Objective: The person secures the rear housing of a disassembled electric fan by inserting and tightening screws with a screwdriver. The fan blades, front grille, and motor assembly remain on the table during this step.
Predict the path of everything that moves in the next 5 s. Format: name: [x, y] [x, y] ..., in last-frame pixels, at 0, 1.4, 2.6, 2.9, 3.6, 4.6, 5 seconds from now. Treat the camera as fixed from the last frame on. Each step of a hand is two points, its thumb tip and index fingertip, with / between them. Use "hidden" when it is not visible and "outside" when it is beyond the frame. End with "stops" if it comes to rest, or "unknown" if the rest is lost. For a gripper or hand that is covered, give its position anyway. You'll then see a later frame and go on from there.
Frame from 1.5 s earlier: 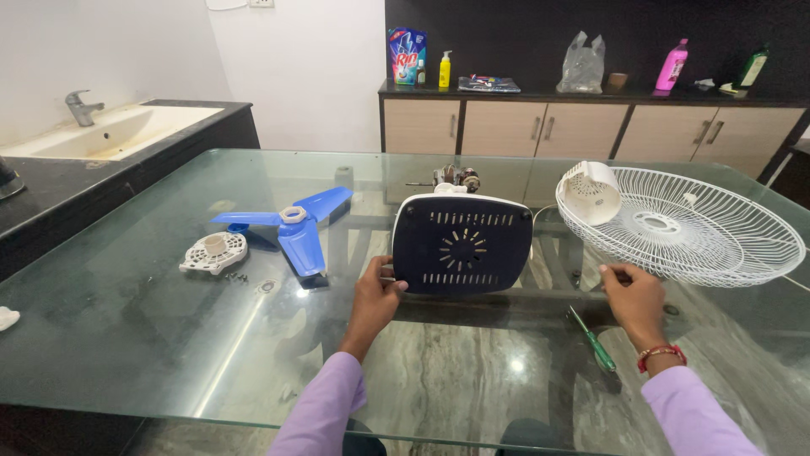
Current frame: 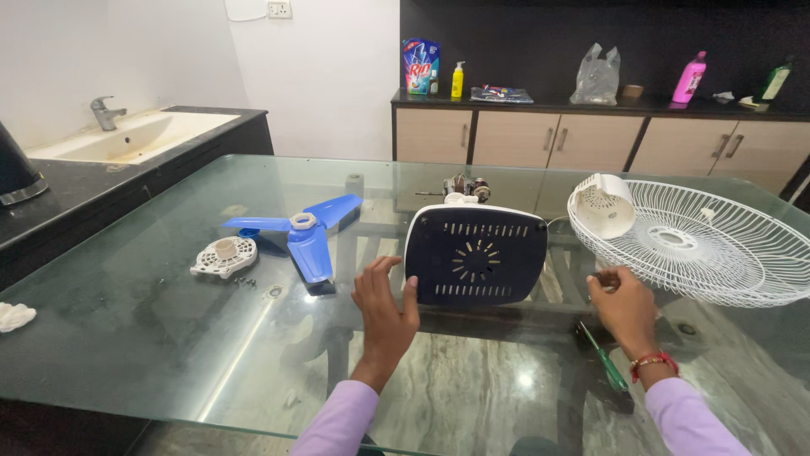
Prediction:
small black rubber foot with screw: hidden [499, 316] [473, 296] [468, 292] [482, 307] [488, 321] [488, 317]
left hand: [412, 282]/[400, 260] [499, 321]/[498, 309] [468, 299]/[471, 286] [460, 292]/[468, 283] [472, 310]/[478, 298] [482, 324]/[488, 311] [482, 318]/[486, 307]
right hand: [589, 278]/[600, 276] [506, 333]/[508, 316] [591, 297]/[598, 298] [598, 287]/[605, 286] [513, 320]/[513, 306] [497, 334]/[495, 320] [497, 334]/[497, 319]

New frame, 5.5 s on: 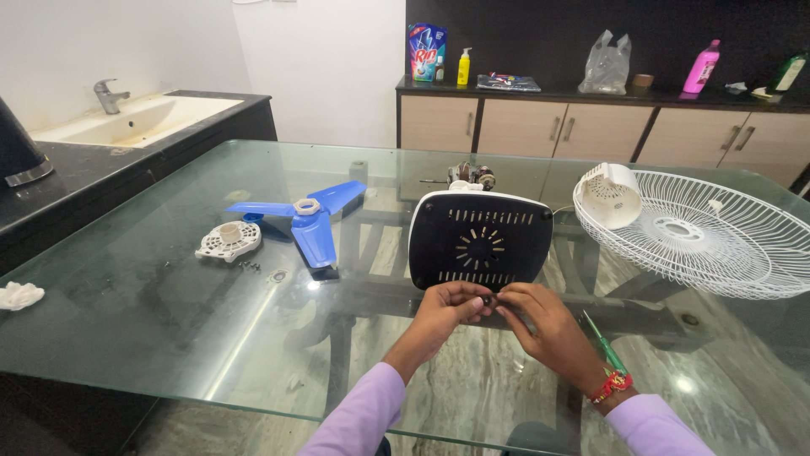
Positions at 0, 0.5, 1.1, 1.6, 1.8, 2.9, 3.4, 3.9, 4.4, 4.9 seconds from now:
small black rubber foot with screw: [487, 300] [484, 297] [481, 294] [497, 300] [494, 308] [523, 295] [544, 274] [533, 275] [528, 290] [528, 289]
left hand: [479, 300]/[488, 293] [478, 295]/[487, 290] [477, 291]/[486, 287] [487, 303]/[496, 296] [488, 308]/[495, 300] [453, 265]/[450, 256] [403, 248]/[398, 242] [401, 245]/[389, 241] [437, 269]/[408, 229] [435, 270]/[407, 230]
right hand: [502, 315]/[502, 295] [592, 267]/[601, 265] [596, 282]/[603, 275] [518, 305]/[517, 288] [503, 317]/[497, 295] [523, 308]/[524, 291] [548, 287]/[546, 270] [540, 288]/[538, 271] [536, 299]/[534, 288] [535, 298]/[535, 286]

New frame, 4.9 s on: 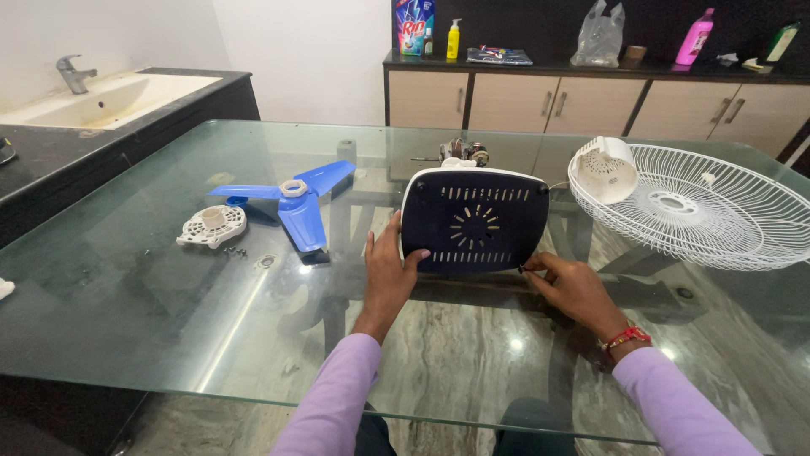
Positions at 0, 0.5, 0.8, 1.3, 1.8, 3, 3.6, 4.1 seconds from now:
green-handled screwdriver: [609, 329] [609, 329] [609, 329] [609, 329] [609, 329] [609, 329] [593, 289] [563, 251]
left hand: [426, 251]/[397, 211] [426, 251]/[397, 211] [425, 251]/[397, 212] [425, 251]/[399, 213] [425, 253]/[399, 214] [454, 267]/[449, 223] [525, 313]/[512, 295] [509, 292]/[504, 291]
right hand: [529, 277]/[529, 265] [529, 275]/[529, 264] [529, 274]/[528, 262] [527, 268]/[535, 262] [525, 267]/[528, 262] [580, 282]/[606, 283] [587, 293]/[592, 288] [530, 267]/[538, 251]

